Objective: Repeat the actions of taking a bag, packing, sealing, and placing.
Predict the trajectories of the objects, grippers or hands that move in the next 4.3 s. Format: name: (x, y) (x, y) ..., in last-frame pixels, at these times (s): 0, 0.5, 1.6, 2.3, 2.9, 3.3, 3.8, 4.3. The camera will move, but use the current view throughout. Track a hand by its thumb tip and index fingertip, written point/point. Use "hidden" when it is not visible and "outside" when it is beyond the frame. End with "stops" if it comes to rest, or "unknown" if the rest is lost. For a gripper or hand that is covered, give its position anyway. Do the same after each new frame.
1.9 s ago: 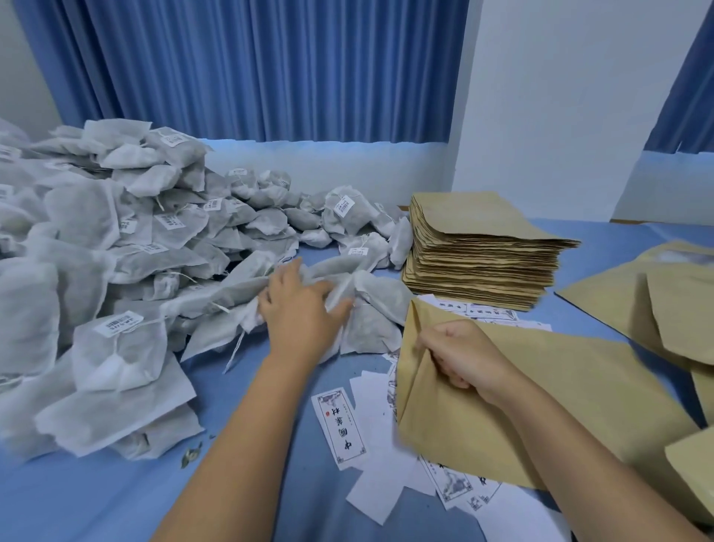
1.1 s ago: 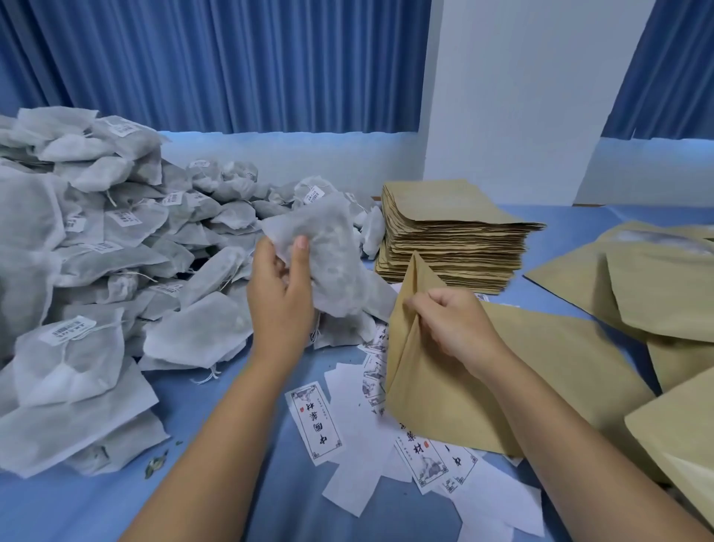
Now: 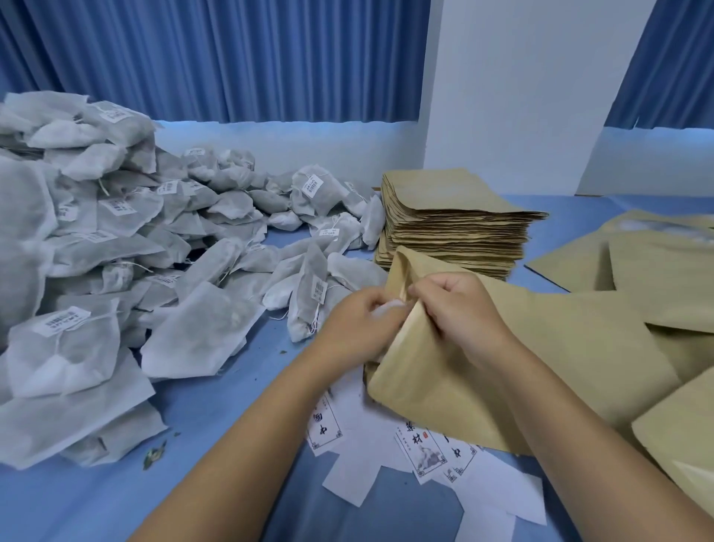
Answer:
kraft paper pouch: (524, 358) (499, 353) (512, 342) (496, 338) (521, 334) (523, 344) (523, 334) (508, 323)
white herb sachet: (309, 293) (309, 293) (310, 264) hidden hidden hidden hidden hidden
white herb sachet: (335, 297) (335, 297) (335, 297) (335, 297) (350, 305) (327, 242) (388, 292) hidden
left hand: (409, 308)/(404, 309) (390, 309)/(393, 313) (313, 270)/(299, 276) (370, 347)/(368, 355) (355, 296)/(314, 309) (329, 259)/(309, 239) (408, 298)/(377, 273) (424, 325)/(429, 329)
right hand: (411, 290)/(433, 312) (392, 291)/(415, 312) (408, 286)/(437, 307) (387, 285)/(421, 308) (433, 278)/(462, 296) (430, 286)/(454, 303) (432, 276)/(456, 298) (406, 274)/(431, 302)

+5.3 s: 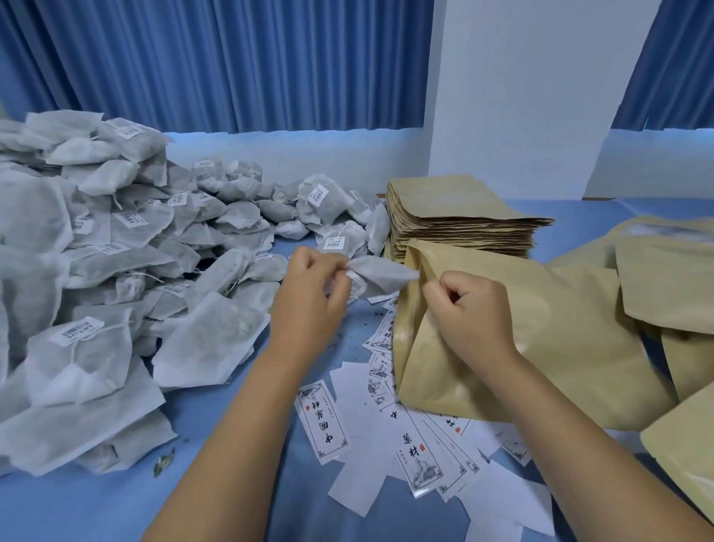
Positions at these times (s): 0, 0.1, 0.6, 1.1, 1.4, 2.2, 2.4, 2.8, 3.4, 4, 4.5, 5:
kraft paper pouch: (530, 335) (531, 334) (508, 332) (524, 335) (522, 336) (512, 335) (510, 337) (517, 334) (526, 342) (508, 344) (511, 339) (511, 337)
white herb sachet: (377, 276) (394, 285) hidden hidden hidden hidden hidden hidden hidden hidden hidden hidden
white herb sachet: (298, 284) (298, 284) (298, 284) (331, 281) (378, 304) (384, 343) hidden hidden hidden hidden hidden hidden
left hand: (339, 268)/(347, 259) (362, 280)/(370, 270) (424, 324)/(438, 329) (313, 285)/(320, 268) (379, 276)/(374, 277) (401, 321)/(393, 318) (395, 336)/(397, 352) (400, 333)/(410, 335) (357, 327)/(349, 324) unknown
right hand: (435, 287)/(459, 309) (433, 283)/(460, 306) (414, 283)/(444, 308) (431, 284)/(458, 308) (432, 280)/(458, 305) (419, 277)/(452, 304) (414, 279)/(449, 306) (424, 286)/(453, 309) (429, 293)/(455, 311) (406, 294)/(433, 315) (417, 282)/(449, 303) (400, 280)/(410, 311)

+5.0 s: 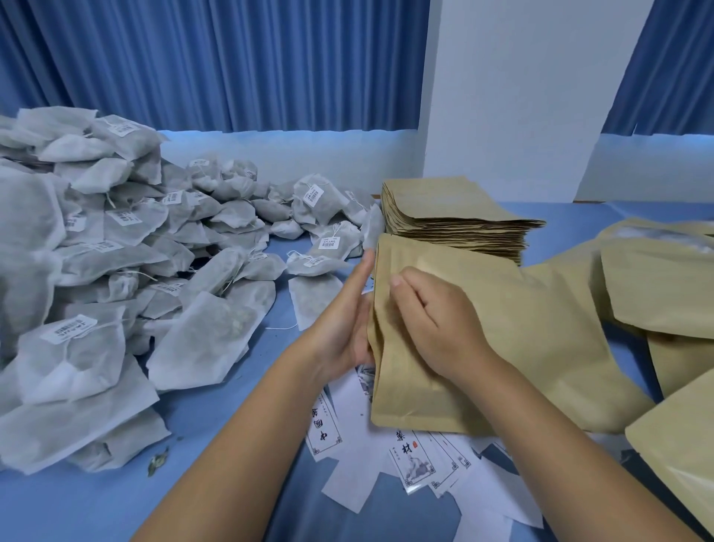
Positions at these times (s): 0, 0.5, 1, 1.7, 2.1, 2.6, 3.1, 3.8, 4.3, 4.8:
kraft paper pouch: (502, 335) (412, 219) (354, 244) (379, 249) (366, 254) (379, 256) (403, 250) (439, 245) (428, 245) (389, 248)
left hand: (383, 255)/(426, 298) (315, 238)/(341, 242) (294, 276)/(308, 268) (344, 262)/(363, 278) (383, 278)/(380, 288) (383, 277)/(387, 305) (384, 276)/(386, 302) (363, 278)/(371, 293) (370, 282)/(371, 299) (367, 278)/(364, 290)
right hand: (394, 279)/(404, 309) (416, 267)/(414, 282) (374, 296)/(369, 318) (401, 267)/(399, 275) (395, 285)/(397, 296) (397, 284)/(407, 304) (405, 277)/(414, 306) (417, 281)/(434, 302) (396, 280)/(403, 315) (418, 270)/(432, 298)

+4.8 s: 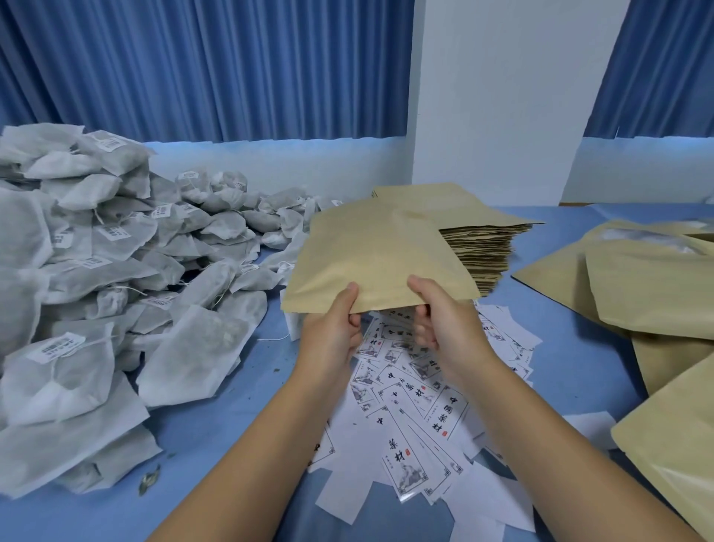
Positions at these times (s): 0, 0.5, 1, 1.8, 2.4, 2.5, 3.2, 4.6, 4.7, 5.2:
kraft paper pouch with window: (452, 204) (452, 204) (452, 204) (440, 203) (435, 248) (421, 247) (439, 247) (510, 333) (510, 331) (512, 337)
left hand: (357, 287)/(353, 299) (379, 293)/(372, 319) (393, 317)/(391, 328) (371, 303)/(371, 312) (397, 313)/(402, 293) (387, 304)/(405, 294) (379, 282)/(382, 306) (391, 323)/(405, 326) (389, 323)/(402, 328) (388, 341)/(403, 343)
right hand: (406, 278)/(420, 305) (395, 290)/(398, 313) (455, 252)/(475, 237) (461, 248)/(462, 221) (358, 277)/(355, 276) (340, 291)/(340, 286) (378, 308)/(372, 319) (399, 307)/(408, 337) (399, 309)/(408, 339) (398, 313)/(423, 330)

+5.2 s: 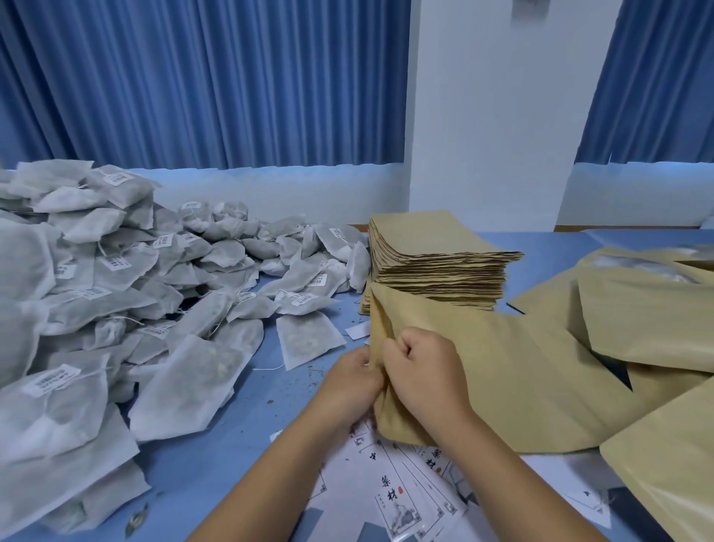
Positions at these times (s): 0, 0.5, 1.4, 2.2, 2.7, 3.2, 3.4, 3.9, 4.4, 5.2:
kraft paper pouch with window: (496, 374) (532, 369) (519, 379) (522, 383) (512, 364) (484, 365) (472, 363) (477, 382) (484, 372) (486, 371)
white herb sachet: (309, 338) (309, 338) (320, 340) (364, 326) (370, 350) (372, 353) (373, 355) hidden hidden hidden
white herb sachet: (303, 303) (303, 303) (303, 303) (303, 303) (303, 303) (303, 303) (303, 303) (303, 303) (299, 322) (344, 326)
left hand: (382, 372)/(396, 374) (366, 353)/(377, 357) (321, 334)/(305, 322) (377, 318)/(377, 332) (386, 351)/(390, 353) (374, 366)/(385, 378) (381, 374)/(396, 356) (377, 369)/(382, 379) (303, 334)/(289, 303) (356, 312)/(352, 318)
right hand: (391, 344)/(415, 362) (424, 329)/(449, 342) (393, 353)/(417, 365) (399, 342)/(418, 361) (397, 336)/(416, 357) (375, 347)/(397, 367) (383, 338)/(401, 361) (371, 348)/(395, 366) (377, 347)/(400, 365) (385, 342)/(405, 360)

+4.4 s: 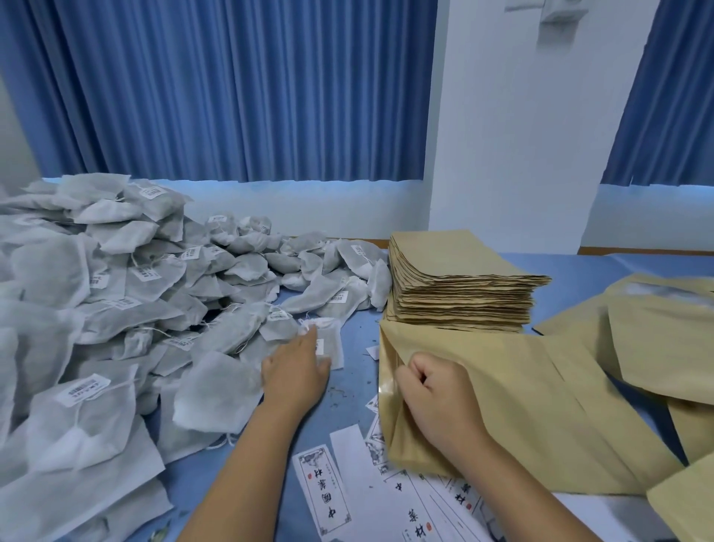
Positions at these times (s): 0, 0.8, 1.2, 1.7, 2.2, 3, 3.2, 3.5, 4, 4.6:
kraft paper pouch with window: (519, 405) (521, 404) (519, 407) (517, 414) (516, 410) (519, 408) (521, 406) (526, 408) (494, 405) (511, 403)
white herb sachet: (324, 341) (378, 351) (406, 359) hidden hidden hidden hidden hidden hidden hidden
white herb sachet: (232, 330) (232, 330) (232, 330) (232, 330) (232, 330) (304, 314) (347, 319) (399, 374) (392, 380) (384, 387)
white herb sachet: (257, 352) (257, 352) (257, 352) (257, 352) (257, 352) (257, 352) (257, 352) (257, 352) (257, 352) (277, 350)
left hand: (325, 353)/(312, 320) (385, 334)/(379, 340) (397, 392)/(405, 399) (401, 389)/(415, 394) (277, 351)/(275, 313) (312, 313)/(305, 316) (345, 310)/(348, 320) (403, 372)/(393, 365) (391, 378)/(404, 389) (300, 362)/(281, 322)
right hand: (404, 371)/(429, 392) (412, 366)/(434, 387) (407, 366)/(432, 388) (405, 365)/(427, 388) (399, 376)/(424, 397) (404, 371)/(427, 392) (414, 363)/(438, 386) (428, 354)/(449, 378) (389, 375)/(412, 395) (394, 377)/(418, 401)

